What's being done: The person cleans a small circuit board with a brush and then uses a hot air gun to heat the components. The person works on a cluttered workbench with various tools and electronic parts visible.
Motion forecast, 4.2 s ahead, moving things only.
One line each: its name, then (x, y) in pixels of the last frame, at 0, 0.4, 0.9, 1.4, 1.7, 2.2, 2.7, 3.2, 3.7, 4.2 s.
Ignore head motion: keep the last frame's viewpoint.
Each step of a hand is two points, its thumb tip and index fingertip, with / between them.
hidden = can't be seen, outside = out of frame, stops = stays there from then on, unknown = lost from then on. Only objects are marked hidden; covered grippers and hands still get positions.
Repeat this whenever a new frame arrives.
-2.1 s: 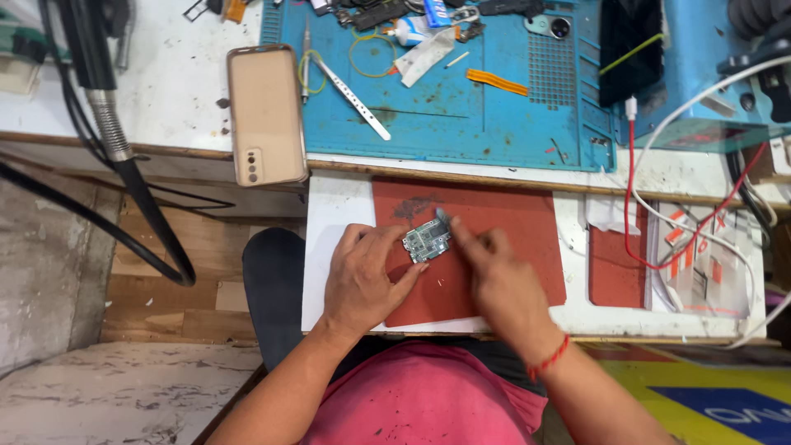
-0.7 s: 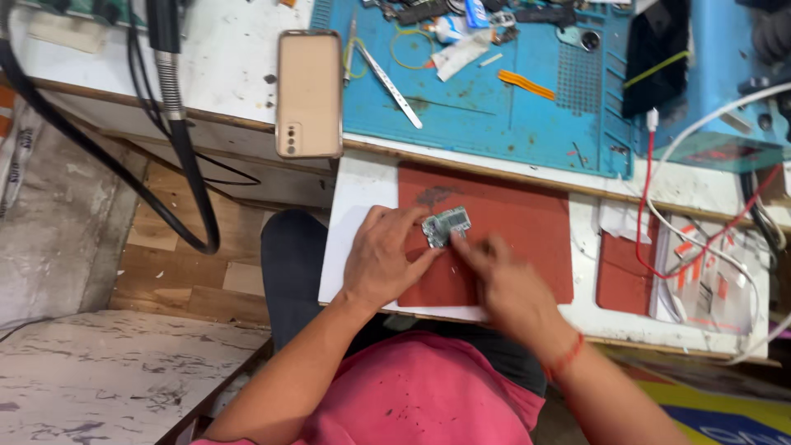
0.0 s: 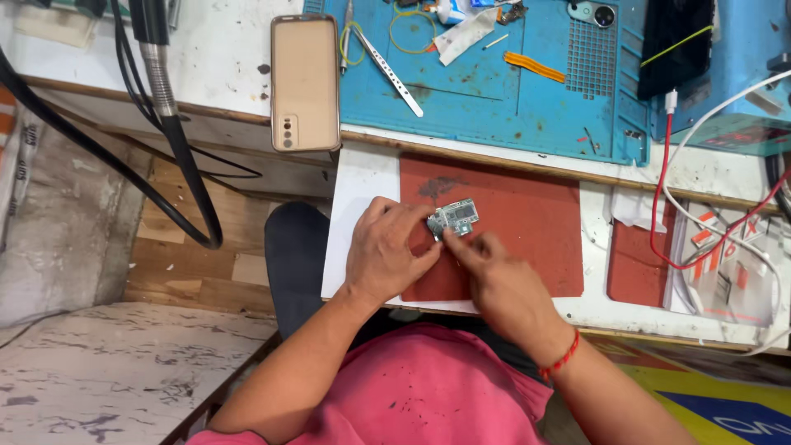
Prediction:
purple toothbrush: (450, 237) (473, 220) (465, 239) (457, 234) (478, 210) (479, 235) (455, 239) (463, 245) (451, 233) (476, 224)
right hand: (479, 270)/(447, 232) (497, 261)/(474, 214) (497, 276)/(462, 231) (491, 265)/(455, 224) (502, 244)/(481, 203) (507, 266)/(474, 224) (485, 276)/(453, 231) (499, 286)/(463, 238) (485, 272)/(455, 231) (495, 251)/(474, 209)

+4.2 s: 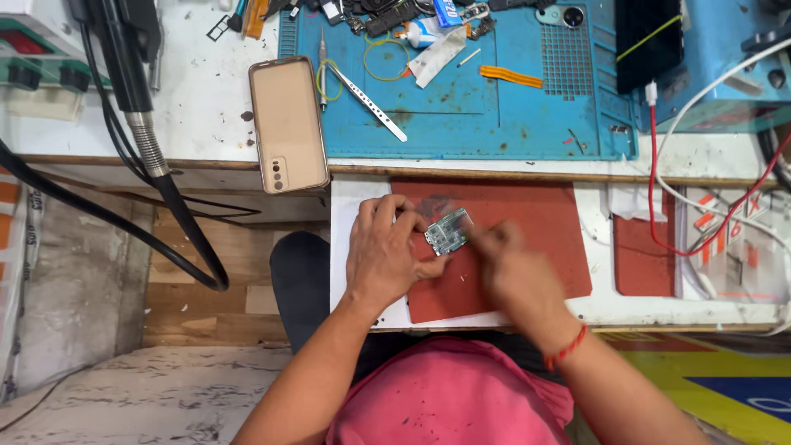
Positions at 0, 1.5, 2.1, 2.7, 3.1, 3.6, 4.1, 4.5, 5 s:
purple toothbrush: (470, 232) (463, 233) (477, 219) (481, 246) (426, 300) (420, 289) (410, 240) (421, 246) (433, 247)
left hand: (442, 262)/(422, 230) (440, 257)/(422, 226) (441, 256)/(422, 225) (450, 271)/(430, 239) (423, 278)/(438, 294) (418, 305)/(422, 275) (390, 275)/(406, 241) (417, 260)/(421, 246) (423, 267)/(431, 253)
right hand: (492, 257)/(466, 219) (496, 271)/(466, 227) (507, 252)/(480, 213) (488, 264)/(481, 227) (467, 280)/(477, 250) (475, 259)/(459, 227) (459, 249)/(466, 207) (467, 243)/(466, 206) (470, 242)/(472, 208)

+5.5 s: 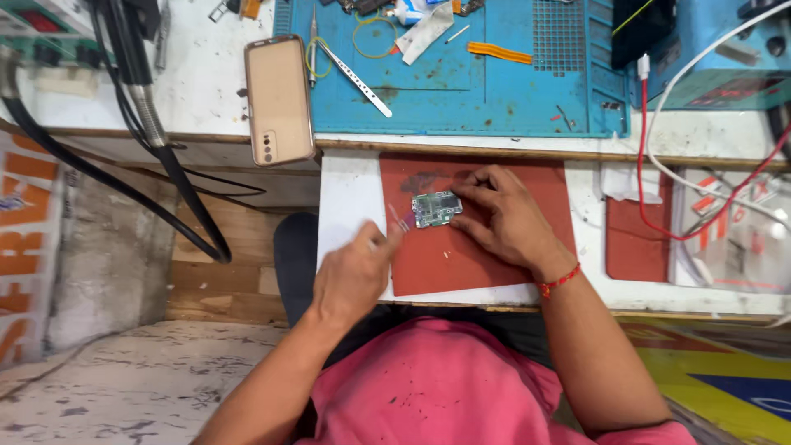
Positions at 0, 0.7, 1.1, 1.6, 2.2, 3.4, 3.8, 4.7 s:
purple toothbrush: (402, 229) (414, 238) (401, 229) (414, 246) (405, 248) (381, 220) (407, 241) (390, 219)
left hand: (388, 251)/(402, 230) (400, 257)/(413, 240) (392, 250)/(400, 235) (400, 264)/(413, 245) (382, 270)/(400, 249) (366, 247)/(377, 226) (382, 258)/(400, 239) (372, 242)/(385, 222)

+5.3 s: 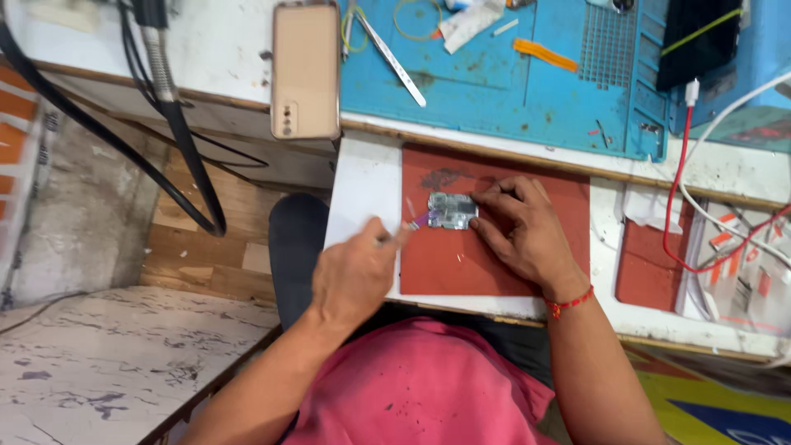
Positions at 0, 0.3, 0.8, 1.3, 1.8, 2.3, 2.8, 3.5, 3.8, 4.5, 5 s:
small green circuit board: (452, 211) (452, 212) (449, 209) (448, 213) (450, 213) (451, 213) (449, 212) (447, 196) stops
purple toothbrush: (409, 229) (422, 240) (421, 229) (426, 228) (429, 225) (430, 225) (429, 223) (437, 228) (429, 217) stops
left hand: (391, 245)/(407, 230) (391, 253)/(411, 229) (408, 246)/(415, 229) (421, 243)/(418, 229) (421, 244)/(418, 228) (423, 243)/(420, 227) (421, 243)/(418, 226) (433, 245)/(425, 233) (422, 235)/(417, 221) stops
right hand: (477, 223)/(478, 196) (476, 222)/(479, 195) (472, 222)/(473, 195) (473, 225)/(482, 201) (474, 226)/(482, 202) (473, 226)/(483, 203) (471, 227)/(481, 202) outside outside outside outside

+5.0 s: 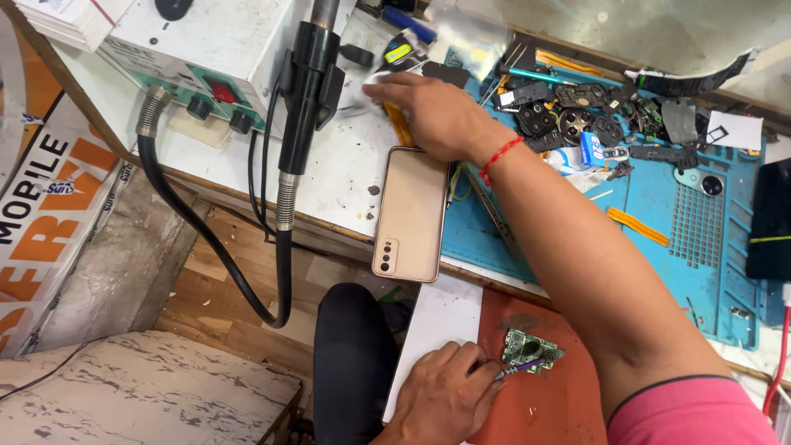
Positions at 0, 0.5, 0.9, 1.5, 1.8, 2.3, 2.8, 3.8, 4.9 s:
purple toothbrush: (509, 370) (514, 372) (511, 373) (503, 374) (505, 374) (492, 373) (486, 367) (543, 397) outside
white pull-out tray: (581, 386) (581, 386) (581, 386) (581, 386) (581, 386) (581, 386) (581, 386) (581, 386) (615, 391)
black and white patterned tube: hidden hidden hidden hidden (690, 106) (703, 160) stops
left hand: (499, 387)/(495, 372) (501, 391)/(498, 373) (500, 390)/(497, 373) (496, 389)/(492, 375) (500, 389)/(495, 374) (490, 385)/(488, 369) (482, 383)/(478, 365) (523, 442)/(520, 432) (389, 378)/(381, 352)
right hand: (422, 116)/(376, 90) (547, 102)/(542, 78) (548, 135)/(585, 115) (554, 114)/(588, 83) (600, 147)/(631, 103) (653, 179)/(638, 150) outside (553, 408)/(536, 387) outside

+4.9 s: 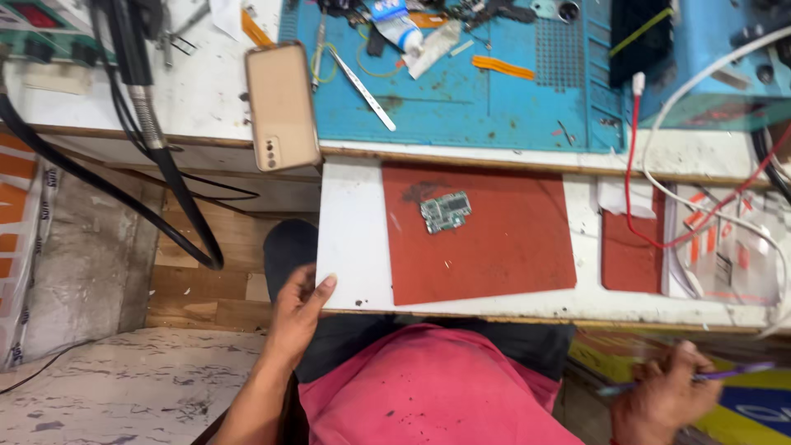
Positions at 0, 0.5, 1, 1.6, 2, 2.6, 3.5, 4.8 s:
purple toothbrush: (698, 377) (645, 374) (627, 371) (647, 372) (614, 372) (610, 323) (584, 316) hidden
beige phone case: (283, 106) (283, 106) (283, 106) (283, 106) (283, 106) (295, 120) (235, 59) (229, 71)
white pull-out tray: (550, 244) (556, 268) (538, 256) (549, 262) (544, 267) (544, 260) stops
crumpled white paper strip: (431, 51) (431, 51) (431, 51) (431, 51) (431, 51) (431, 51) (431, 51) (486, 47)
left hand: (336, 276)/(330, 263) (344, 305)/(351, 293) (342, 309)/(352, 299) (344, 297)/(347, 285) (335, 304)/(343, 295) (340, 156)/(301, 123) (285, 77)/(279, 18) (470, 77)/(456, 60)
right hand: (687, 346)/(683, 358) (660, 353)/(660, 354) (653, 355)/(663, 342) (661, 351)/(666, 343) (644, 350)/(644, 351) (604, 318)/(602, 319) (567, 304)/(579, 304) (556, 300)/(569, 304)

